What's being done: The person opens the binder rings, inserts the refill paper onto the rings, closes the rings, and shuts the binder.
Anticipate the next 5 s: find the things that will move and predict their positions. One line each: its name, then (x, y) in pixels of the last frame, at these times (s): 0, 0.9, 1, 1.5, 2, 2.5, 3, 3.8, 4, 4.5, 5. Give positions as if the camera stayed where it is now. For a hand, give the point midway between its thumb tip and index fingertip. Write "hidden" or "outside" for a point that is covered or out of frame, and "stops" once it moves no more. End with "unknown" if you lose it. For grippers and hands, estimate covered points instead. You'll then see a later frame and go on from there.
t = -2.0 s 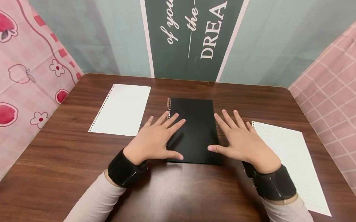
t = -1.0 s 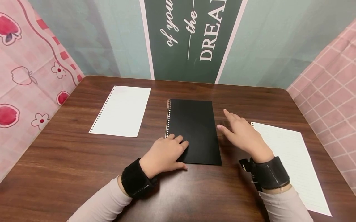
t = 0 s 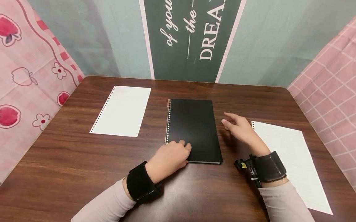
left hand: (189, 157) (185, 155) (185, 155) (186, 154) (187, 154) (186, 154) (185, 158) (181, 157) (180, 158) (176, 155) (169, 151)
right hand: (228, 116) (225, 119) (225, 120) (224, 124) (221, 126) (221, 126) (223, 122) (221, 113) (219, 109) (204, 100) (191, 96)

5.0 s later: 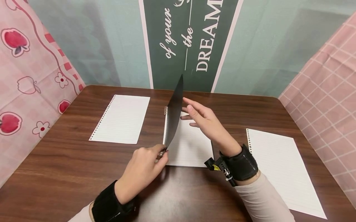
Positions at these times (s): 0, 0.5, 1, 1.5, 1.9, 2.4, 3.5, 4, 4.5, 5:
black ring binder notebook: (186, 133) (183, 134) (182, 135) (180, 134) (178, 134) (173, 134) (178, 137) (178, 139) (181, 141) (183, 142)
left hand: (168, 154) (158, 157) (157, 156) (156, 156) (154, 156) (153, 157) (158, 163) (161, 165) (160, 162) (162, 165)
right hand: (189, 102) (171, 108) (169, 110) (179, 110) (191, 111) (197, 125) (209, 138) (213, 141) (218, 142) unknown

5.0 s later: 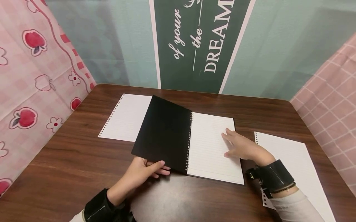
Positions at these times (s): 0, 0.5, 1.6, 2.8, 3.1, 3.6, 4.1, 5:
black ring binder notebook: (190, 142) (191, 143) (194, 144) (197, 146) stops
left hand: (168, 164) (168, 166) (164, 174) (159, 179) (161, 172) (165, 136) (193, 104) (202, 114)

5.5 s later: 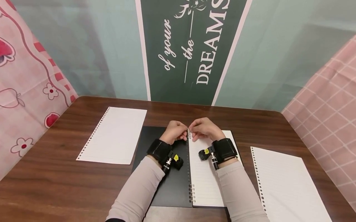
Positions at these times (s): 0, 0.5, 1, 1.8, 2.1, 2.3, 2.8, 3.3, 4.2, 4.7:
left hand: (191, 129) (191, 130) (191, 130) (189, 136) (187, 140) (188, 141) (190, 141) (190, 141) (190, 140) (190, 138)
right hand: (193, 131) (194, 131) (194, 131) (197, 136) (197, 139) (196, 140) (196, 139) (196, 139) (196, 139) (194, 134)

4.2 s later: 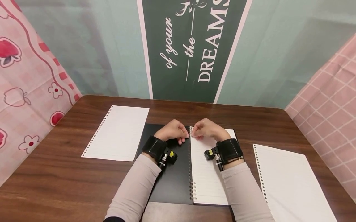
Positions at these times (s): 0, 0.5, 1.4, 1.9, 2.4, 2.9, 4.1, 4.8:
right hand: (198, 137) (196, 131) (195, 132) (197, 132) (198, 133) (199, 133) (202, 131) (204, 133)

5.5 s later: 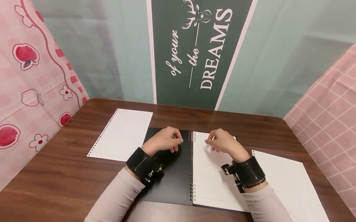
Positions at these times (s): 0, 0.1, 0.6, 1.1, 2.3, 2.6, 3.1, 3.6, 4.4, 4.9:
left hand: (185, 143) (186, 144) (186, 152) (188, 161) (192, 181) (193, 183) (193, 186) stops
right hand: (211, 144) (212, 145) (213, 151) (214, 159) (211, 175) (210, 178) (205, 185) (203, 188) stops

